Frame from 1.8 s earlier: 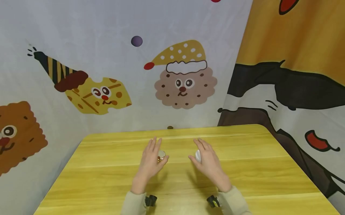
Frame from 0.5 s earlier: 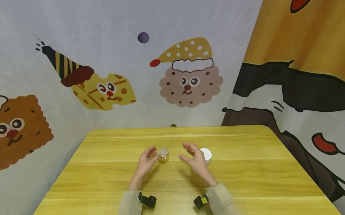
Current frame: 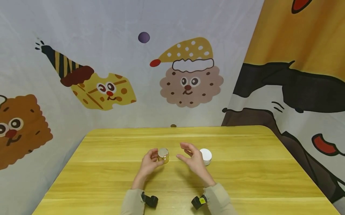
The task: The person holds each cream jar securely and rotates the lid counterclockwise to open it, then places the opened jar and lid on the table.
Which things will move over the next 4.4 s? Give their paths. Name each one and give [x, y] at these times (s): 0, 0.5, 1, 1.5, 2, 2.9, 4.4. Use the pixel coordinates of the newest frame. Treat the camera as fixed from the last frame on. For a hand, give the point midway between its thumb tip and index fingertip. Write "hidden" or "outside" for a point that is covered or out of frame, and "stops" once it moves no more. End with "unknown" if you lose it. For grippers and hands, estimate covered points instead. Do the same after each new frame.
gold cream jar: [164, 159] [164, 159] [164, 158] [164, 158] [163, 155] [169, 145] [185, 144]
gold lid with white lining: [163, 153] [163, 153] [163, 153] [163, 152] [163, 150] [170, 138] [187, 137]
left hand: [162, 156] [163, 158] [164, 158] [165, 158] [165, 155] [171, 145] [187, 143]
right hand: [180, 150] [180, 150] [180, 150] [180, 150] [180, 149] [183, 143] [187, 137]

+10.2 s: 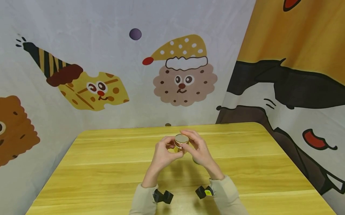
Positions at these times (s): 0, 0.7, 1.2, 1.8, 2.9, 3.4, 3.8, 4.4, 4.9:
gold cream jar: [180, 147] [179, 147] [178, 147] [174, 145] [162, 146] stops
gold lid with white lining: [182, 139] [181, 139] [183, 137] [189, 138] [199, 141] [203, 143] [207, 144] [210, 146] [212, 150]
left hand: [183, 147] [183, 147] [182, 147] [176, 147] [164, 148] stops
right hand: [182, 138] [181, 140] [182, 139] [188, 138] [201, 143] [204, 143] [209, 146] [210, 147] [211, 150]

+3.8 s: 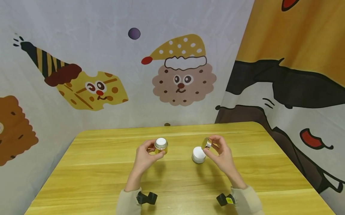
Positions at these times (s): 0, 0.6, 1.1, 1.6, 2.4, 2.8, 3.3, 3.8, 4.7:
gold lid with white lining: [206, 144] [208, 146] [211, 149] [213, 155] [214, 164] [215, 167] [215, 171] stops
right hand: [208, 145] [209, 146] [210, 150] [211, 156] [212, 165] [213, 168] [213, 172] [213, 175] [213, 176]

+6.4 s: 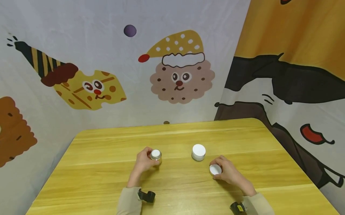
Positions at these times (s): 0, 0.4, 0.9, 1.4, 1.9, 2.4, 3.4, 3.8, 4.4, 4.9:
left hand: [157, 159] [158, 160] [157, 161] [158, 160] [168, 149] [180, 147] [195, 154] [197, 154] stops

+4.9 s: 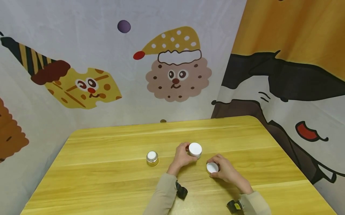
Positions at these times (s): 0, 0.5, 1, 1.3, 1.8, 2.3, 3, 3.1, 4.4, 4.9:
white cream jar: [195, 150] [192, 149] [188, 146] [186, 144] [185, 140] [183, 135] stops
left hand: [196, 153] [193, 152] [190, 148] [188, 146] [186, 142] [184, 138] [183, 135] stops
right hand: [210, 171] [210, 171] [210, 171] [210, 171] [210, 171] [210, 171] [210, 170] [210, 170] [202, 144] [198, 136]

